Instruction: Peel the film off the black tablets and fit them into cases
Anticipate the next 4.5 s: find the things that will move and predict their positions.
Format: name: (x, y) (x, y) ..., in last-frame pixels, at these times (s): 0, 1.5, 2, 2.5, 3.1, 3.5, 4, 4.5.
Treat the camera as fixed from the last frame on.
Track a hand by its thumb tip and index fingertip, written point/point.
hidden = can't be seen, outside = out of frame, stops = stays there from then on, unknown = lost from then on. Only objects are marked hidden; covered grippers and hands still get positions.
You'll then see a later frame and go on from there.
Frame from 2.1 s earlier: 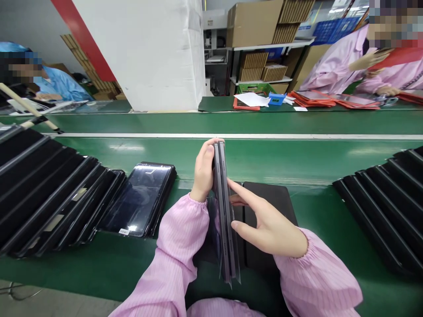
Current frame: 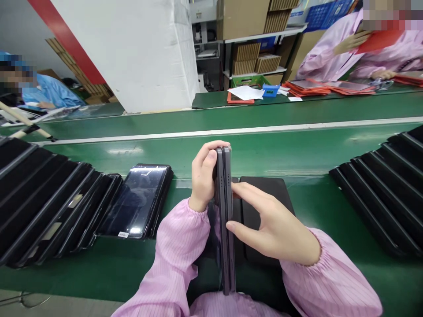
gray tablet with clear film: (229, 218) (236, 227) (239, 230) (232, 218) (250, 210) (256, 203) (258, 203) (257, 208)
gray tablet with clear film: (221, 220) (223, 227) (227, 229) (220, 221) (233, 213) (240, 207) (242, 208) (241, 212)
left hand: (211, 148)/(227, 145) (210, 157)/(218, 173) unknown
right hand: (229, 218)/(219, 183) (232, 197)/(226, 170) (249, 188)/(232, 207) (218, 265)/(214, 190) (240, 267)/(232, 180) (245, 263)/(235, 178) (245, 264)/(236, 179) (249, 272)/(236, 184)

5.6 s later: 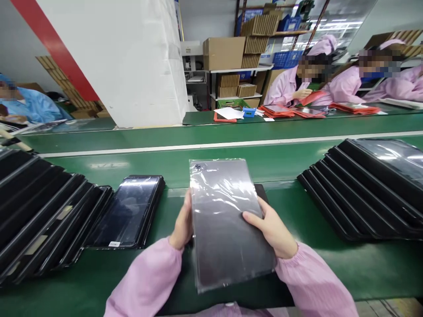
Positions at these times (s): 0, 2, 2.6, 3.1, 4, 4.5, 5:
gray tablet with clear film: (228, 222) (219, 202) (217, 207) (212, 207) (217, 204) (217, 209) (297, 207)
gray tablet with clear film: hidden hidden hidden hidden hidden (190, 189) (195, 208)
left hand: (185, 194)/(209, 200) (208, 225)/(207, 209) (206, 217)/(204, 209) unknown

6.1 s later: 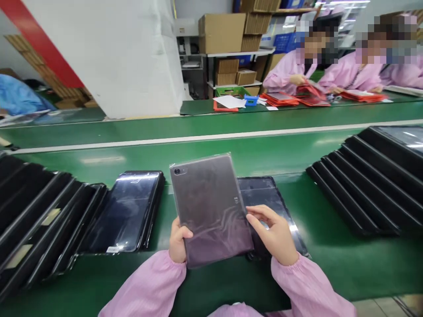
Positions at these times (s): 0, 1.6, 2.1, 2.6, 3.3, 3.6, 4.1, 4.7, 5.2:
gray tablet with clear film: (268, 207) (268, 207) (268, 207) (268, 207) (268, 207) (268, 207) (265, 220) (266, 212) (217, 225)
gray tablet with clear film: (210, 211) (214, 208) (210, 220) (207, 211) (240, 209) (207, 221) (205, 224) (204, 227) hidden
black foam tray: (264, 227) (264, 227) (264, 227) (264, 227) (264, 227) (264, 227) (260, 229) (259, 222) (213, 239)
black foam tray: (226, 233) (226, 233) (226, 233) (226, 233) (226, 233) (226, 233) (217, 236) (206, 239) (216, 255)
left hand: (189, 230)/(191, 220) (195, 239)/(190, 238) unknown

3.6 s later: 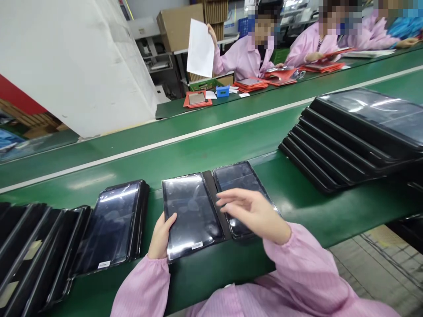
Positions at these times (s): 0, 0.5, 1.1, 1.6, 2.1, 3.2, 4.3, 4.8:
gray tablet with clear film: (242, 189) (245, 201) (238, 193) (201, 215) (215, 199) outside hidden hidden
black foam tray: (241, 201) (246, 210) (240, 204) (205, 230) (218, 212) (408, 112) hidden hidden
black foam tray: (209, 207) (205, 219) (200, 233) (213, 247) (232, 227) (383, 129) hidden hidden
tall stack of tablets in black trays: (350, 139) (350, 139) (350, 139) (350, 139) (350, 139) (350, 139) (348, 146) (348, 148)
right hand: (225, 207)/(216, 198) (249, 194)/(253, 195) (250, 183)/(246, 186) (211, 207)/(214, 199) (266, 220)/(262, 207) outside (329, 195)/(357, 187) (314, 189)/(348, 186)

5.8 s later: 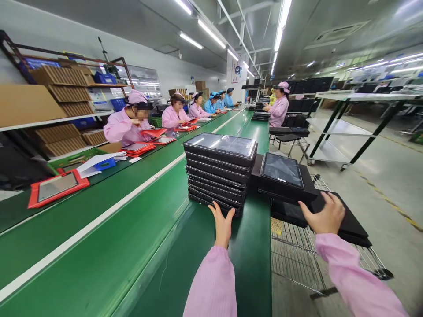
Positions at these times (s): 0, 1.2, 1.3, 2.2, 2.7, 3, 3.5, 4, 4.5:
tall stack of tablets in black trays: (220, 173) (218, 171) (219, 171) (227, 166) (229, 171) (229, 171) hidden hidden hidden
left hand: (231, 208)/(213, 203) (225, 207)/(206, 205) (225, 206)/(209, 203) (236, 215)/(223, 195) (230, 209)/(217, 200) (204, 222)/(200, 214) outside unknown
right hand: (300, 203)/(315, 193) (245, 179)/(245, 174) (243, 179)/(244, 175) (249, 171)/(250, 170) (230, 214)/(236, 206) (194, 267)/(189, 244) outside unknown

